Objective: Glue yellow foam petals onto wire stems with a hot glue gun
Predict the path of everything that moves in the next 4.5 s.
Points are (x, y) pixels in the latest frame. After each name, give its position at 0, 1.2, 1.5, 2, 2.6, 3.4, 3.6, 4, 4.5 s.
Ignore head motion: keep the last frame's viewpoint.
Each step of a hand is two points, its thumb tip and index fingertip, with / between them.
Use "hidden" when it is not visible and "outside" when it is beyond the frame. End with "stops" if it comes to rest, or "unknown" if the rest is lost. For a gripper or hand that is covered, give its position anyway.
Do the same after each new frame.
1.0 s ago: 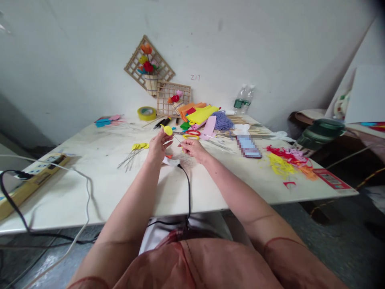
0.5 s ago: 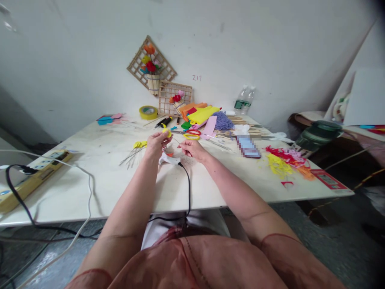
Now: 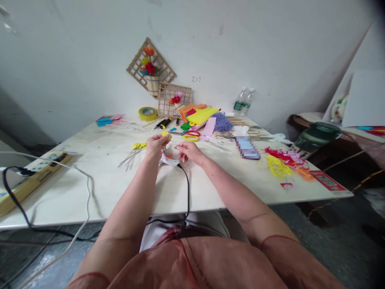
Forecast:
right hand: (176, 148)/(176, 149) (167, 140)/(169, 146) (168, 142)/(170, 147) (169, 141)/(169, 147) (171, 141)/(171, 145) stops

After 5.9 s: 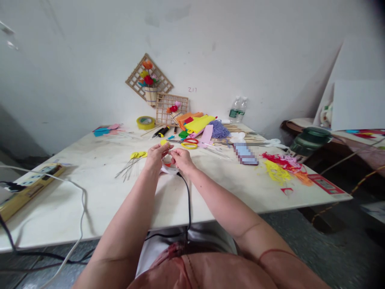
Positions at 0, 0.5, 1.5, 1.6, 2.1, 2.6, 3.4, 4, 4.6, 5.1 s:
left hand: (170, 144)/(168, 146) (165, 140)/(166, 144) (166, 139)/(166, 142) (169, 141)/(167, 145) (168, 141)/(166, 146) (167, 141)/(164, 147) (164, 138)/(165, 143) stops

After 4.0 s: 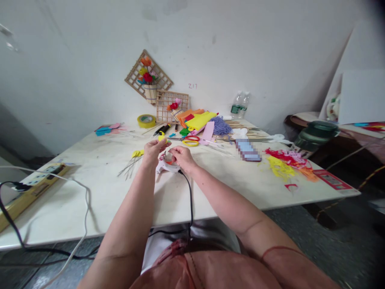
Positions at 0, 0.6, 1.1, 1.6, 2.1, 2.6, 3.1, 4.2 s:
yellow foam petal on wire stem: (162, 138) (161, 139) (164, 141) (165, 136) (162, 134) (161, 132) (162, 136) (176, 141)
left hand: (167, 138)/(165, 145) (167, 139)/(164, 145) (165, 138)/(163, 143) (170, 140)/(168, 144) (169, 138)/(165, 143) (164, 135)/(165, 139) (160, 135)/(162, 136) (175, 140)/(176, 142)
right hand: (170, 150)/(169, 154) (169, 152)/(169, 156) (169, 152)/(170, 155) (170, 148)/(170, 151) (171, 154)/(170, 152) (170, 152)/(169, 153) (171, 154)/(169, 155) (173, 143)/(176, 149)

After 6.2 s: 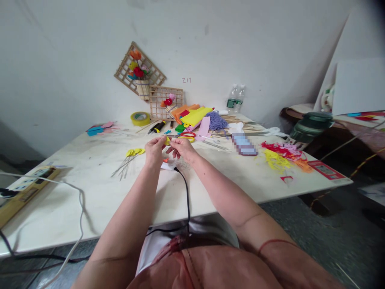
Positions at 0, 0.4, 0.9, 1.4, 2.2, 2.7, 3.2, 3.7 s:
yellow foam petal on wire stem: (167, 140) (165, 136) (159, 134) (155, 133) (148, 126) hidden hidden hidden
left hand: (167, 136)/(167, 139) (167, 135)/(167, 140) (159, 134)/(160, 139) (162, 135)/(162, 140) (158, 140)/(156, 143) unknown
right hand: (167, 142)/(168, 148) (169, 142)/(170, 146) (168, 144)/(168, 147) (166, 148)/(167, 152) (171, 144)/(176, 146) (171, 142)/(178, 144) (175, 139)/(176, 143) (177, 135)/(173, 141)

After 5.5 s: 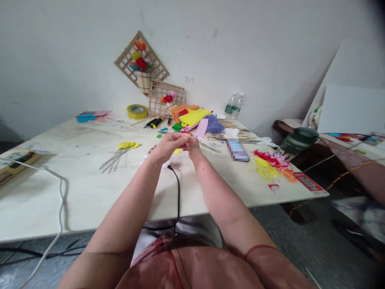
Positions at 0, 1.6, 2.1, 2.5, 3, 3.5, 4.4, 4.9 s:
white hot glue gun: (164, 163) (164, 163) (164, 163) (164, 163) (164, 163) (155, 159) (159, 157) (166, 160)
loose yellow foam petal: hidden (179, 142) (176, 151) (177, 149) (178, 147) stops
left hand: (188, 138)/(187, 141) (162, 131)/(159, 139) (136, 122)/(139, 134) (133, 125)/(137, 135) (142, 133)/(141, 135) (146, 136)/(144, 137) (150, 126)/(148, 134) (163, 129)/(159, 141)
right hand: (180, 138)/(180, 140) (183, 144)/(180, 146) (179, 144)/(178, 145) (165, 155)/(165, 147) (172, 147)/(172, 143) (153, 166)/(160, 161) (164, 162)/(164, 157) (167, 149)/(171, 150)

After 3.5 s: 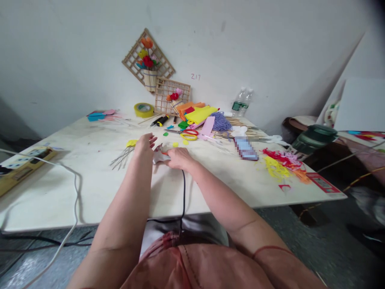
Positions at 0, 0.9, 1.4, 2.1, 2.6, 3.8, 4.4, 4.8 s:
white hot glue gun: (162, 157) (165, 154) (172, 158) stops
bare wire stem: hidden hidden hidden hidden hidden hidden (208, 136) (186, 135)
left hand: (153, 133)/(150, 135) (157, 124)/(155, 132) (170, 127)/(165, 139) (183, 138)/(180, 145) (185, 140)/(182, 147) (185, 139)/(180, 146) (184, 138)/(180, 144) (183, 135)/(181, 138)
right hand: (159, 163)/(166, 158) (170, 160)/(170, 154) (173, 147)/(176, 148) (210, 140)/(210, 140) (212, 143)/(211, 143) (212, 143)/(211, 142) (215, 140)/(213, 140) (191, 137)/(194, 141)

